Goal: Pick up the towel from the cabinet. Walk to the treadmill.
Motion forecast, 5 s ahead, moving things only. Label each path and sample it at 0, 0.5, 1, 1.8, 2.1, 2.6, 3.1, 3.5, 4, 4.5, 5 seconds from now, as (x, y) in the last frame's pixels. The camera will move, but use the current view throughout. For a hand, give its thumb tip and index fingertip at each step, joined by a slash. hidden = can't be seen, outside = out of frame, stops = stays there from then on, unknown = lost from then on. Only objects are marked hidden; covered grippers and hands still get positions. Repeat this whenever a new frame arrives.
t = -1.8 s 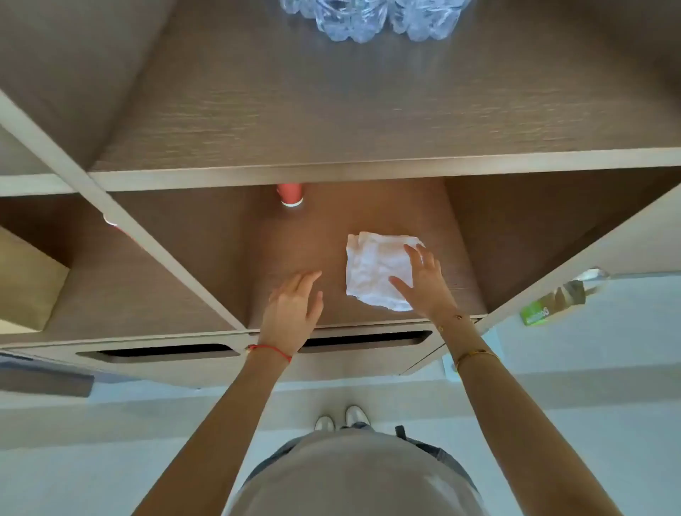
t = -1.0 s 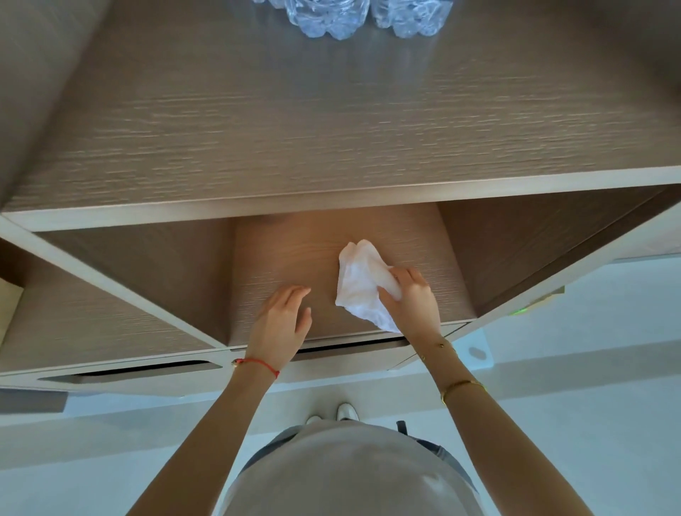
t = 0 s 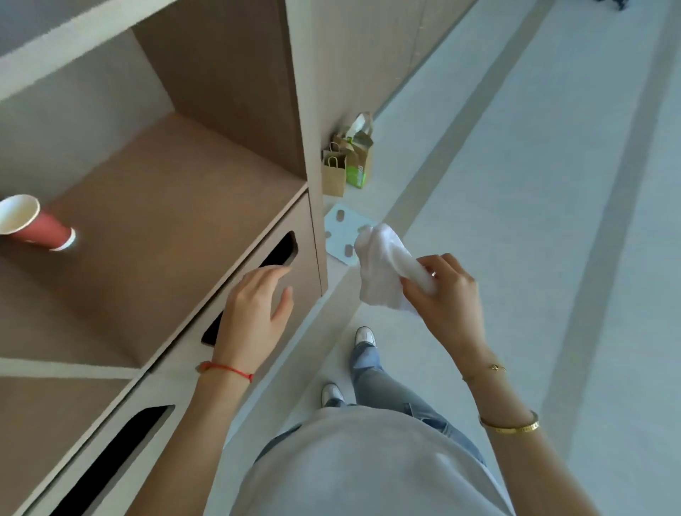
white towel: (387, 269) (559, 340) outside outside outside outside outside outside outside outside outside
left hand: (285, 290)/(287, 270) (454, 300)/(463, 283) outside outside outside outside outside outside outside outside outside
right hand: (411, 281)/(414, 271) (581, 364)/(589, 358) outside outside outside outside outside outside outside outside outside

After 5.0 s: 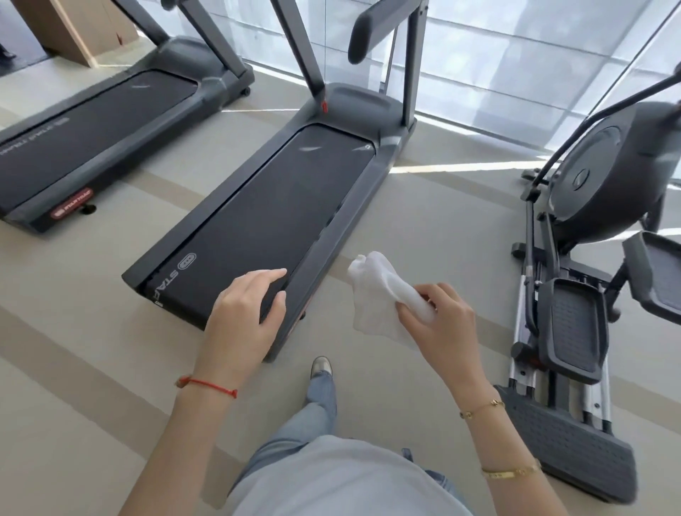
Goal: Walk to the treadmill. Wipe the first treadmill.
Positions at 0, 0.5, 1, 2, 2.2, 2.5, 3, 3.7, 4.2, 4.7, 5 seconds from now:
white towel: (384, 296) (373, 139) (384, 68) (369, 7) (368, 11) (377, 6) (389, 4) (387, 10) (391, 4) stops
left hand: (279, 296)/(283, 276) (304, 124)/(307, 114) (338, 66)/(339, 58) (356, 21)/(357, 21) (356, 22)/(356, 24) (363, 12)/(359, 15) stops
right hand: (403, 309)/(408, 303) (387, 148)/(392, 145) (396, 74)/(399, 70) (375, 5)/outside (366, 7)/(359, 6) outside/(370, 1) outside (380, 6)/(371, 3) outside outside/(376, 2) outside

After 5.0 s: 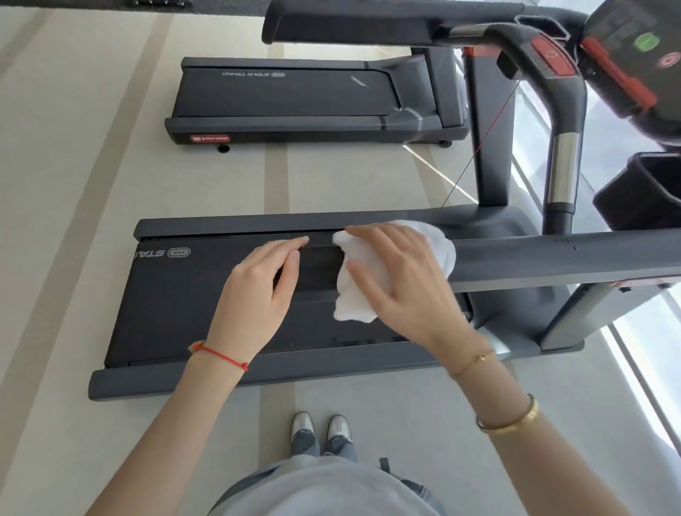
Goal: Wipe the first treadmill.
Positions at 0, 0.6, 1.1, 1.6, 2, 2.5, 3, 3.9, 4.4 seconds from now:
white towel: (383, 267) (420, 268) (368, 272) (386, 266) (379, 269) (419, 258) (469, 265) (598, 254) (574, 255)
left hand: (292, 254)/(305, 238) (291, 255)/(305, 240) (291, 256)/(303, 237) (286, 262)/(293, 240) (273, 263)/(289, 242) (291, 263)/(296, 242) (385, 254)/(380, 245) (534, 244)/(517, 235) (534, 247)/(515, 235)
right hand: (353, 259)/(347, 237) (411, 280)/(413, 233) (352, 285)/(365, 240) (378, 249)/(382, 239) (372, 256)/(377, 238) (421, 238)/(421, 241) (467, 255)/(464, 233) (599, 249)/(587, 228) (566, 270)/(558, 234)

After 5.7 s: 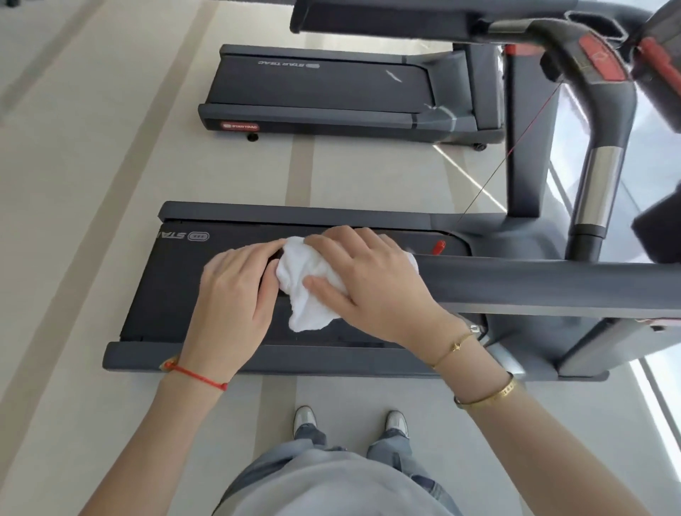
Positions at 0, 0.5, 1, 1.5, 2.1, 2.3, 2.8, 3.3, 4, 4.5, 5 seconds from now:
white towel: (325, 280) (320, 278) (338, 281) (369, 279) (376, 274) (332, 278) (340, 280) (384, 275) (299, 273) (344, 279) (485, 283)
left hand: (269, 263)/(285, 248) (261, 267)/(277, 250) (260, 266)/(275, 247) (260, 265)/(275, 246) (260, 267)/(275, 247) (259, 267)/(276, 246) (260, 266)/(277, 246) (261, 266)/(277, 246) (259, 266)/(276, 259) (281, 263)/(294, 245) (406, 269)/(405, 255)
right hand: (311, 275)/(317, 242) (307, 274)/(317, 247) (328, 284)/(339, 246) (355, 283)/(372, 243) (371, 257)/(381, 245) (317, 288)/(331, 245) (333, 275)/(345, 246) (385, 258)/(388, 255) (308, 250)/(323, 254) (348, 264)/(354, 252) (486, 275)/(490, 254)

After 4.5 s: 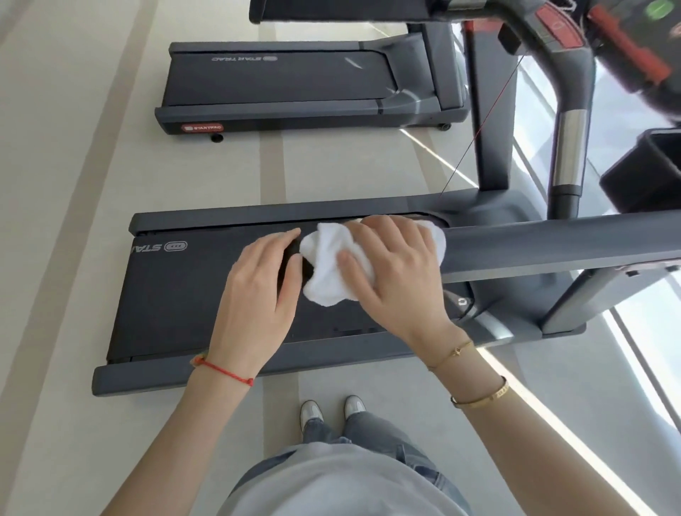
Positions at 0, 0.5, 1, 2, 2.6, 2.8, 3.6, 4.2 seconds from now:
white towel: (351, 261) (483, 248) (662, 233) outside outside outside outside (643, 148)
left hand: (288, 253)/(297, 234) (410, 243)/(405, 231) (610, 224)/(593, 218) outside/(673, 159) (676, 168)/(655, 157) (676, 163)/(657, 153) outside/(657, 140) (673, 162)/(643, 156)
right hand: (355, 245)/(357, 234) (484, 240)/(484, 221) (679, 223)/(658, 207) outside outside outside outside (653, 149)/(635, 123)

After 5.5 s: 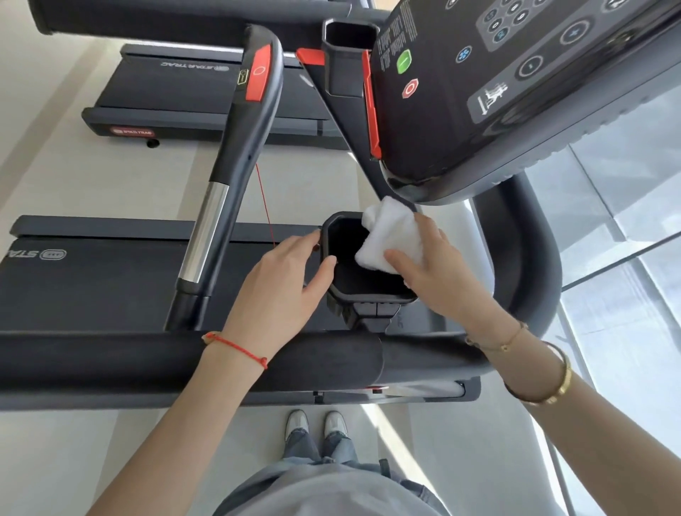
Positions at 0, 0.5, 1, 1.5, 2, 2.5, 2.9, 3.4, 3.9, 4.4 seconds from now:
white towel: (390, 236) (356, 234) (360, 235) (378, 236) (393, 245) (353, 233) (378, 235) (393, 248) (340, 236) (395, 250)
left hand: (333, 255)/(325, 224) (329, 254)/(323, 225) (329, 253)/(325, 228) (330, 254)/(326, 224) (331, 254)/(328, 227) (330, 256)/(324, 225) (330, 255)/(324, 224) (330, 256)/(324, 225) (331, 259)/(325, 238) (331, 259)/(326, 230)
right hand: (388, 249)/(408, 217) (364, 237)/(361, 198) (371, 242)/(363, 199) (382, 247)/(389, 199) (394, 258)/(412, 232) (359, 227)/(354, 200) (386, 248)/(385, 200) (393, 265)/(411, 230) (348, 233)/(329, 208) (406, 259)/(415, 229)

